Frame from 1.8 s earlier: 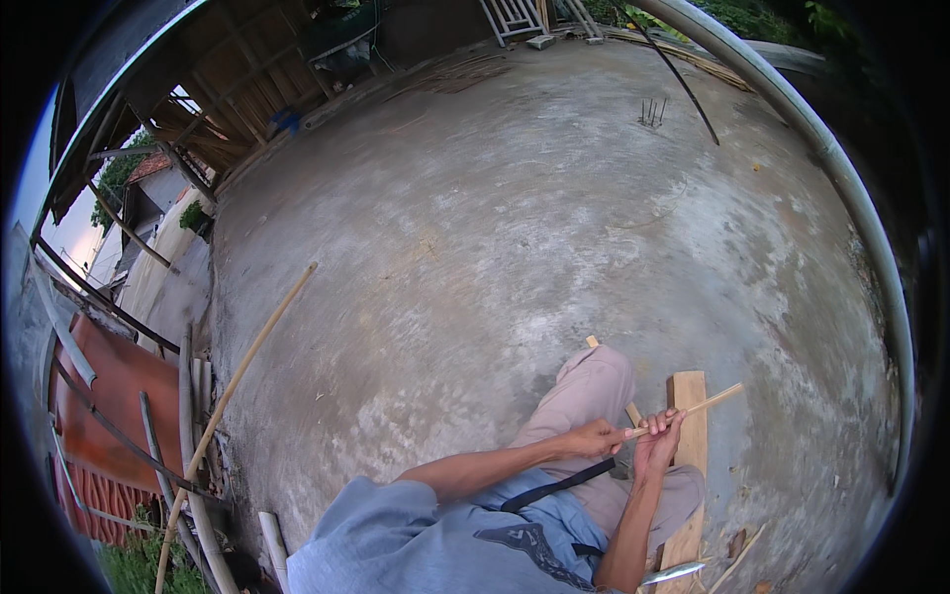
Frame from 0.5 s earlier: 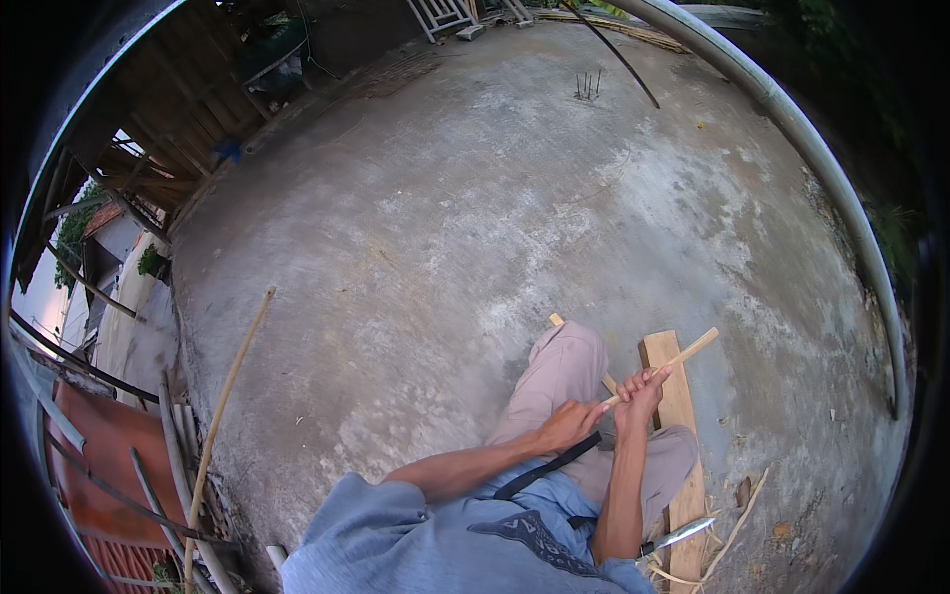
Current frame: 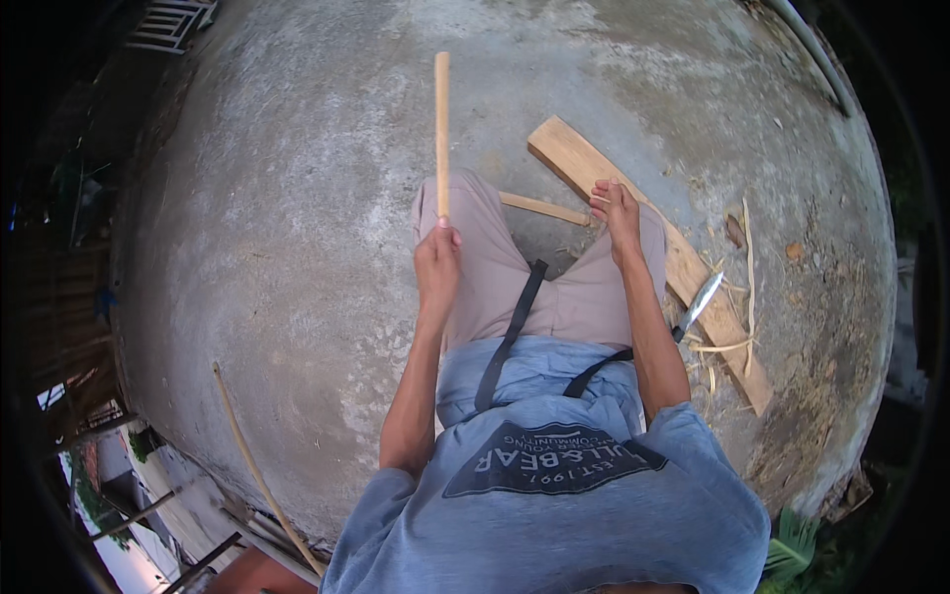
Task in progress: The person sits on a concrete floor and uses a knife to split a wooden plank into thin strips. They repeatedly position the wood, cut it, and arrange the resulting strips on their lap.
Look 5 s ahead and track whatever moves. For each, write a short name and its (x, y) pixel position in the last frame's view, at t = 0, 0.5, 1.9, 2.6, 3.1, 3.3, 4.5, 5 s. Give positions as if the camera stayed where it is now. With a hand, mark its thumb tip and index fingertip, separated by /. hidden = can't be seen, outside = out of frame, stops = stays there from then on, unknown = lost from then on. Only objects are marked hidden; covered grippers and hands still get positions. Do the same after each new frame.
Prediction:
long bamboo strip: (442, 148) (444, 172) (489, 165) (503, 197) (469, 193) (478, 209) (476, 246) (493, 238)
short bamboo strip: hidden (608, 257) (577, 246) (606, 235) (567, 231) (588, 239) (602, 255) (589, 245)
short bamboo strip: hidden hidden (581, 248) (611, 221) (573, 229) (594, 235) (606, 252) (594, 240)
left hand: (440, 220)/(459, 247) (442, 250)/(458, 278) (470, 234)/(479, 267) (494, 179)/(504, 187) (476, 196)/(497, 200) (463, 201)/(489, 201) (535, 257)/(530, 245) (546, 217)/(537, 212)
right hand: (614, 178)/(595, 184) (576, 256)/(581, 253) (572, 252)/(584, 252) (600, 195)/(587, 196) (551, 233)/(560, 235) (566, 235)/(573, 244) (573, 241)/(572, 245) (589, 215)/(583, 210)

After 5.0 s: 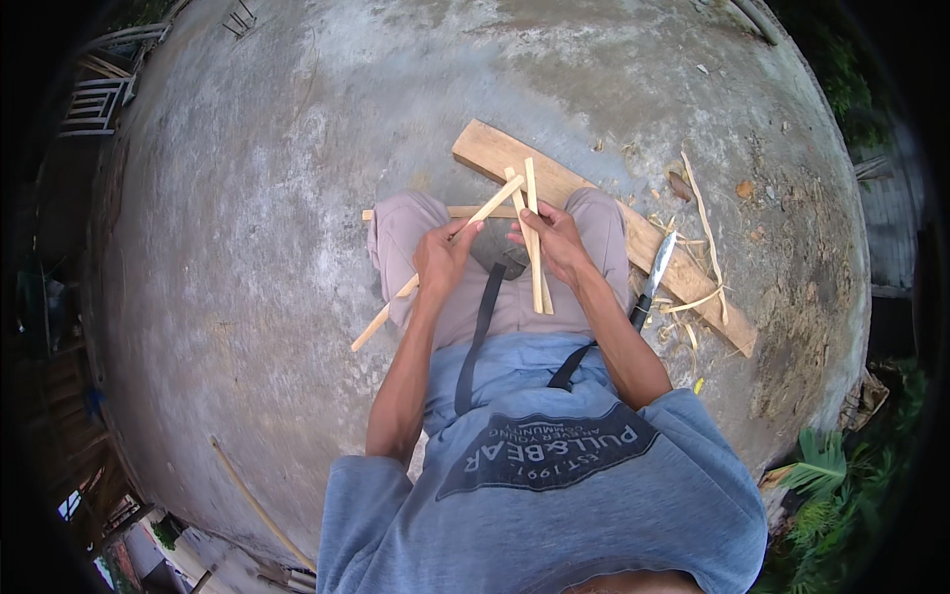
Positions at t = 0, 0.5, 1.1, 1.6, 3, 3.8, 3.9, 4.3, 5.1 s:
long bamboo strip: (435, 260) (437, 262) (434, 259) (436, 273) (438, 274) (441, 271) (440, 271) (443, 267) (454, 259)
short bamboo strip: (530, 241) (510, 256) (521, 238) (513, 256) (511, 247) (509, 246) (508, 246) (503, 248) (525, 235)
short bamboo strip: (534, 235) (515, 253) (536, 245) (532, 252) (518, 242) (513, 243) (512, 243) (509, 245) (530, 233)
left hand: (480, 226)/(471, 223) (485, 226)/(481, 217) (474, 218)/(472, 218) (492, 242)/(488, 230) (493, 238)/(487, 222) (493, 235)/(489, 219) (495, 238)/(486, 221) (491, 236)/(487, 220) (503, 233)/(502, 220)
right hand: (522, 212)/(516, 207) (499, 232)/(495, 228) (523, 222)/(509, 230) (511, 244)/(507, 248) (515, 244)/(515, 228) (512, 237)/(505, 257) (510, 239)/(501, 257) (506, 242)/(490, 249) (523, 240)/(521, 234)

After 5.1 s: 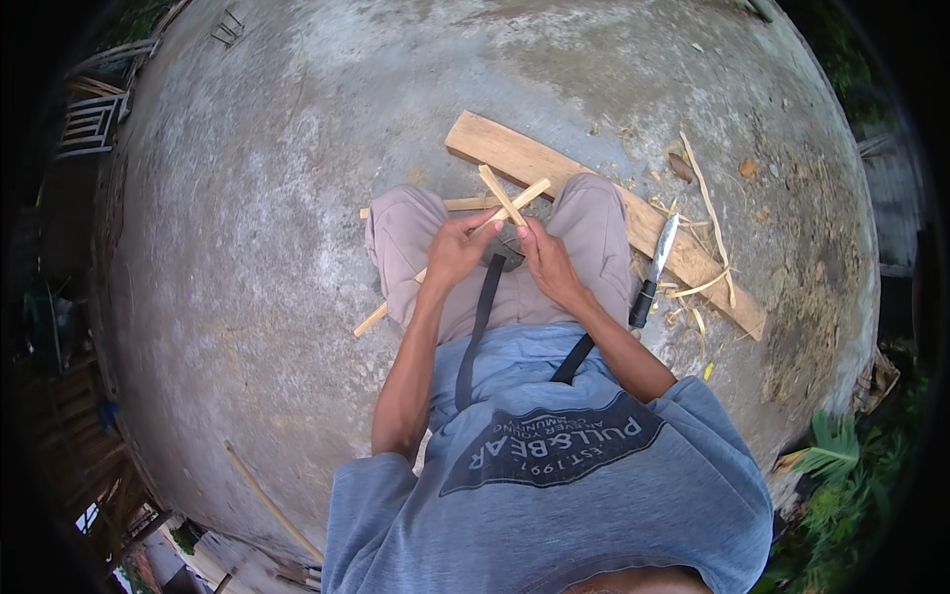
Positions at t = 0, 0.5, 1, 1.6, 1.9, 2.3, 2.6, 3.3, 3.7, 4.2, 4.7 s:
long bamboo strip: (450, 252) (450, 257) (355, 174) (368, 282) (373, 310) (396, 295) (395, 316) hidden hidden hidden hidden
short bamboo strip: (521, 224) (523, 223) (648, 212) (627, 238) (642, 230) (622, 169) (586, 169) (530, 148) (606, 134) (646, 203) (637, 215)
short bamboo strip: (525, 223) (526, 223) (670, 215) (649, 237) (655, 224) (624, 157) (588, 157) (567, 161) (670, 248) (637, 282) (637, 282)
black-handled knife: (655, 269) (655, 269) (655, 269) (655, 269) (655, 269) (655, 269) (655, 269) (655, 269) (655, 269) (647, 265) (674, 242)
left hand: (498, 224)/(497, 211) (501, 221)/(496, 209) (333, 177)/(324, 170) (392, 302)/(390, 310) (410, 273)/(409, 282) (425, 264)/(425, 273) (424, 266)/(424, 275) (515, 128)/(507, 124) (613, 115)/(603, 105) (655, 203)/(654, 196) (638, 223)/(636, 215)
right hand: (518, 230)/(517, 224) (520, 222)/(516, 236) (648, 206)/(638, 199) (628, 235)/(620, 237) (637, 231)/(635, 235) (620, 172)/(613, 169) (584, 171)/(577, 168) (550, 187)/(545, 179) (648, 267)/(653, 262) (631, 290)/(649, 289) (658, 260)/(662, 252)

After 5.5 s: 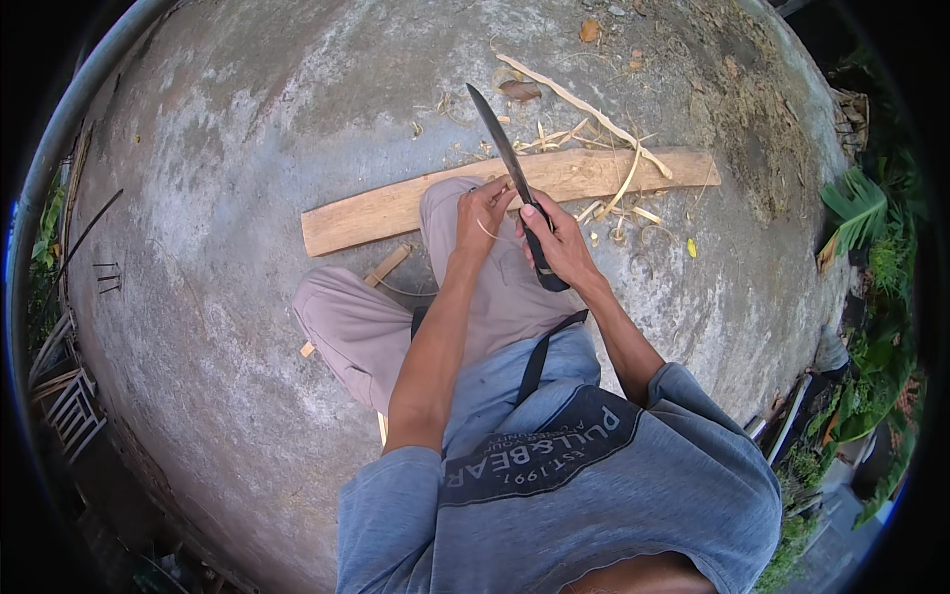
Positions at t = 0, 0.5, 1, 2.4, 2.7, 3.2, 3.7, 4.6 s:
short bamboo strip: (509, 187) (509, 189) (513, 189) (504, 165) (513, 178) (516, 173) (515, 166) (505, 182)
black-handled knife: (520, 181) (519, 181) (520, 185) (517, 162) (515, 173) (516, 175) (512, 171) (510, 195)
left hand: (514, 194)/(510, 183) (512, 195)/(510, 180) (514, 194)/(512, 181) (418, 246)/(405, 235) (413, 244)/(406, 235) (414, 263)/(410, 259) (414, 262)/(414, 261) (476, 193)/(475, 212)
right hand: (525, 209)/(516, 194) (524, 206)/(514, 193) (522, 213)/(521, 184) (521, 200)/(523, 170) (520, 203)/(524, 184) (519, 206)/(527, 200) (518, 213)/(528, 207) (509, 227)/(512, 215)

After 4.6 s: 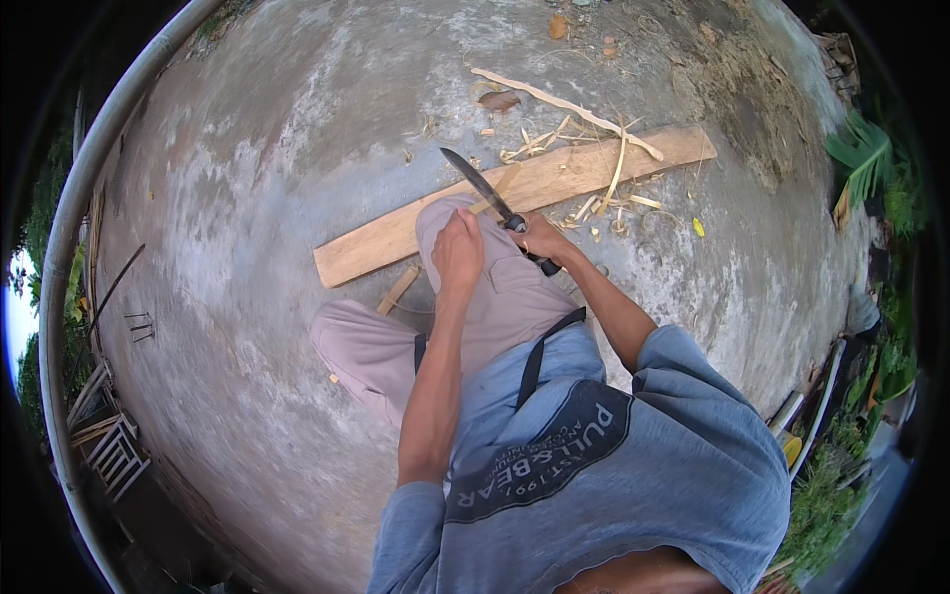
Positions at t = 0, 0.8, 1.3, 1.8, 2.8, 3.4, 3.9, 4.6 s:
short bamboo strip: (491, 193) (512, 183) (503, 194) (500, 198) (468, 208) (472, 217) (493, 244) (448, 262)
black-handled knife: (497, 205) (496, 202) (498, 206) (476, 208) (555, 226) (566, 236) (515, 169) (493, 160)
left hand: (464, 209)/(469, 227) (480, 202)/(481, 221) (479, 208)/(479, 227) (477, 212)/(477, 231) (444, 213)/(450, 217) (456, 222)/(458, 218) (482, 276)/(492, 277) (449, 277)/(464, 290)
right hand: (506, 236)/(508, 223) (507, 234)/(515, 222) (503, 239)/(510, 228) (507, 243)/(515, 228) (554, 260)/(568, 252) (567, 265)/(584, 258) (492, 205)/(502, 209) (515, 193)/(524, 187)

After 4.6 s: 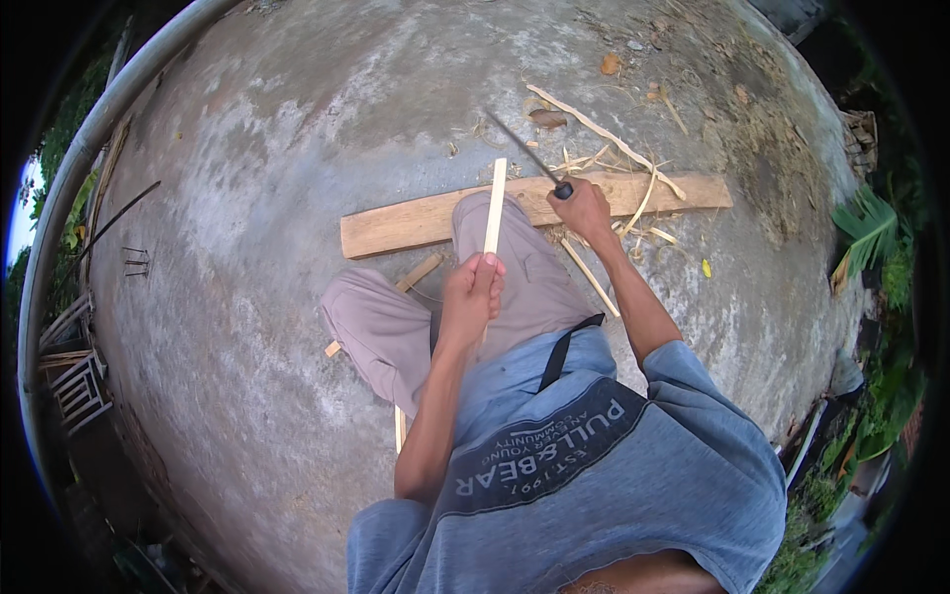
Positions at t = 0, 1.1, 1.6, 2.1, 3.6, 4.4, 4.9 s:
short bamboo strip: (491, 242) (433, 236) (429, 226) (441, 242) (424, 235) (412, 222) (415, 213)
short bamboo strip: (589, 275) (589, 275) (589, 275) (589, 275) (589, 275) (568, 234) (490, 195)
black-handled knife: (540, 165) (494, 207) (451, 245) (479, 199) hidden hidden hidden
left hand: (490, 256)/(500, 271) (451, 254)/(459, 241) (438, 247)/(454, 254) (450, 269)/(464, 275) (437, 269)/(443, 276) (428, 222)/(417, 222) (459, 188)/(466, 188)
right hand: (554, 198)/(563, 195) (468, 228)/(481, 240) (477, 258)/(486, 246) (508, 222)/(517, 215) (581, 284)/(588, 281) (581, 244)/(577, 255) (581, 264)/(588, 260)

